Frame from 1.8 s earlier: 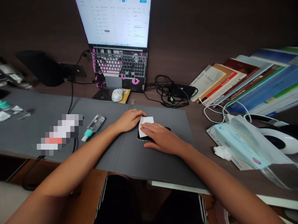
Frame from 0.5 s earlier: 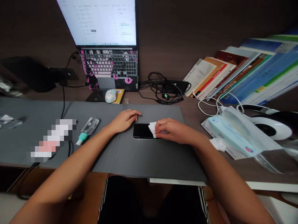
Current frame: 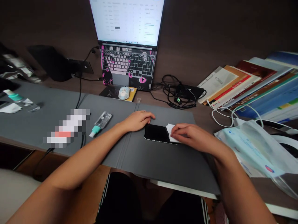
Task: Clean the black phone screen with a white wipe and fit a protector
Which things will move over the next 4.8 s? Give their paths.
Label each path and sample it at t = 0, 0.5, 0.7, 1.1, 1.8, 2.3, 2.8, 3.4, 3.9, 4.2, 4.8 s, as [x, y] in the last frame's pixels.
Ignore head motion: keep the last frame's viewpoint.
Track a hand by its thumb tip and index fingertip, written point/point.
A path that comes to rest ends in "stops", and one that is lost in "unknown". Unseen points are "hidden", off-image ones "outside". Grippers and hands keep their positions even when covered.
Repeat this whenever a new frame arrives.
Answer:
white wipe: [173, 133] [156, 128] [154, 127] [152, 134] [179, 136] [163, 128] [152, 130] [170, 140] [176, 133] [162, 129] [151, 131]
left hand: [149, 118]/[155, 119] [150, 118]/[154, 119] [150, 118]/[154, 119] [150, 118]/[153, 118] [149, 119]/[155, 120] [150, 119]/[155, 119] [152, 117]/[154, 118] [152, 117]/[154, 118] [152, 117]/[155, 117] [150, 112]/[151, 113] [151, 112]/[151, 115]
right hand: [172, 135]/[175, 142] [154, 144]/[150, 131] [149, 145]/[148, 130] [148, 152]/[148, 140] [177, 136]/[184, 146] [162, 132]/[161, 137] [151, 151]/[146, 134] [166, 144]/[168, 145] [170, 133]/[174, 138] [160, 136]/[158, 133] [150, 151]/[145, 136]

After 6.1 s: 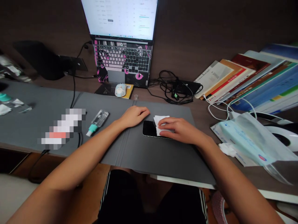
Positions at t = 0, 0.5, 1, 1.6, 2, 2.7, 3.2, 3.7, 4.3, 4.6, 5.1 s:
white wipe: [161, 124] [154, 124] [167, 131] [177, 128] [174, 112] stops
left hand: [149, 111]/[149, 116] [148, 109]/[149, 112] [149, 109]/[148, 112] [150, 113]/[152, 116] [149, 113]/[151, 115] [140, 117]/[143, 119] [141, 115]/[144, 118] stops
right hand: [161, 134]/[159, 133] [149, 143]/[144, 129] [163, 141]/[160, 139] [172, 130]/[175, 133] [170, 115]/[168, 114] [150, 132]/[148, 124] [145, 139]/[145, 122] [140, 138]/[145, 123] [140, 136]/[146, 123] [141, 136]/[145, 123] [142, 134]/[145, 121]

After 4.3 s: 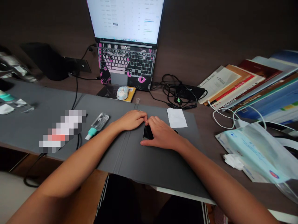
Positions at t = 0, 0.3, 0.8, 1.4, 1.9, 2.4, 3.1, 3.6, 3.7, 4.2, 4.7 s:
white wipe: [177, 118] [177, 118] [177, 118] [177, 118] [176, 119] [173, 118] [162, 131] [150, 127] [149, 127] [151, 141] [157, 147]
clear black-edged screen protector: [160, 134] [160, 134] [160, 135] [158, 114] [153, 111] [151, 113] stops
left hand: [143, 119]/[145, 123] [143, 119]/[145, 123] [143, 119]/[145, 123] [155, 129]/[155, 106] [145, 119]/[143, 107] [151, 133]/[152, 122] [146, 142]/[148, 127] [151, 124]/[146, 122] [150, 119]/[146, 122] [149, 115]/[145, 122] [150, 118]/[145, 125]
right hand: [140, 142]/[147, 128] [141, 142]/[146, 128] [142, 141]/[146, 126] [175, 113]/[180, 88] [173, 121]/[174, 111] [173, 119]/[170, 119] [163, 131]/[161, 134] [151, 150]/[146, 131] [151, 155]/[144, 131] [153, 159]/[146, 140] [158, 176]/[151, 139]

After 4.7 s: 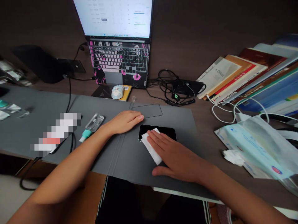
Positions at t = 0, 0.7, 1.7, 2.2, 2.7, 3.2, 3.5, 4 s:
white wipe: [153, 146] [161, 135] [169, 148] [165, 137] [142, 133] [143, 144] [161, 148] [169, 142]
left hand: [144, 117]/[140, 123] [143, 117]/[143, 121] [143, 118]/[141, 123] [141, 114]/[144, 116] [141, 114]/[143, 117] [142, 116]/[143, 119] [145, 127]/[144, 124] [146, 134]/[144, 126]
right hand: [153, 176]/[146, 138] [158, 158]/[157, 127] [165, 172]/[164, 138] [158, 160]/[161, 128] [132, 162]/[140, 126] [135, 178]/[139, 136] [158, 173]/[156, 139] [167, 162]/[165, 132]

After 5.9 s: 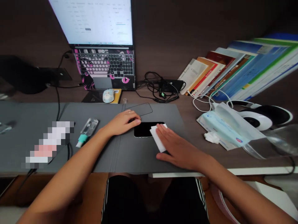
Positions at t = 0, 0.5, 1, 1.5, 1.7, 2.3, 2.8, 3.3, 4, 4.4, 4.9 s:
white wipe: [159, 137] [157, 125] [134, 130] [136, 137] [154, 139] [159, 128] [135, 130] [139, 142] [163, 133] [152, 127] [134, 130]
left hand: [141, 121]/[140, 122] [139, 116]/[140, 118] [138, 115]/[139, 119] [138, 117]/[139, 121] [139, 119]/[139, 121] [139, 117]/[140, 120] [138, 115]/[139, 118] [138, 117]/[139, 121] [139, 116]/[139, 120] [139, 116]/[140, 119] [137, 113]/[137, 118]
right hand: [157, 157]/[154, 129] [152, 143]/[153, 118] [126, 152]/[126, 120] [132, 171]/[133, 132] [151, 167]/[149, 132] [156, 149]/[156, 123] [128, 156]/[130, 122] [134, 173]/[136, 135] [162, 150]/[158, 125] [150, 147]/[148, 121] [128, 157]/[130, 122]

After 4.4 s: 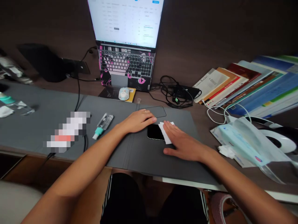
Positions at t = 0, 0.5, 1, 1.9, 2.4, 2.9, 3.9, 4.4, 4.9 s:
white wipe: [166, 132] [149, 132] [157, 143] [170, 132] [153, 130] [149, 137] [181, 115] [175, 114] [177, 116]
left hand: [156, 119]/[154, 122] [155, 116]/[152, 121] [152, 120]/[151, 114] [156, 123]/[155, 107] [155, 118]/[158, 114] [154, 118]/[156, 116] [152, 123]/[150, 106] [149, 121]/[149, 106] [149, 120]/[150, 107]
right hand: [163, 151]/[162, 125] [142, 157]/[144, 124] [154, 171]/[152, 136] [167, 148]/[165, 124] [146, 149]/[147, 120] [144, 163]/[145, 131] [187, 121]/[177, 113] [175, 119]/[172, 111] [178, 117]/[175, 108]

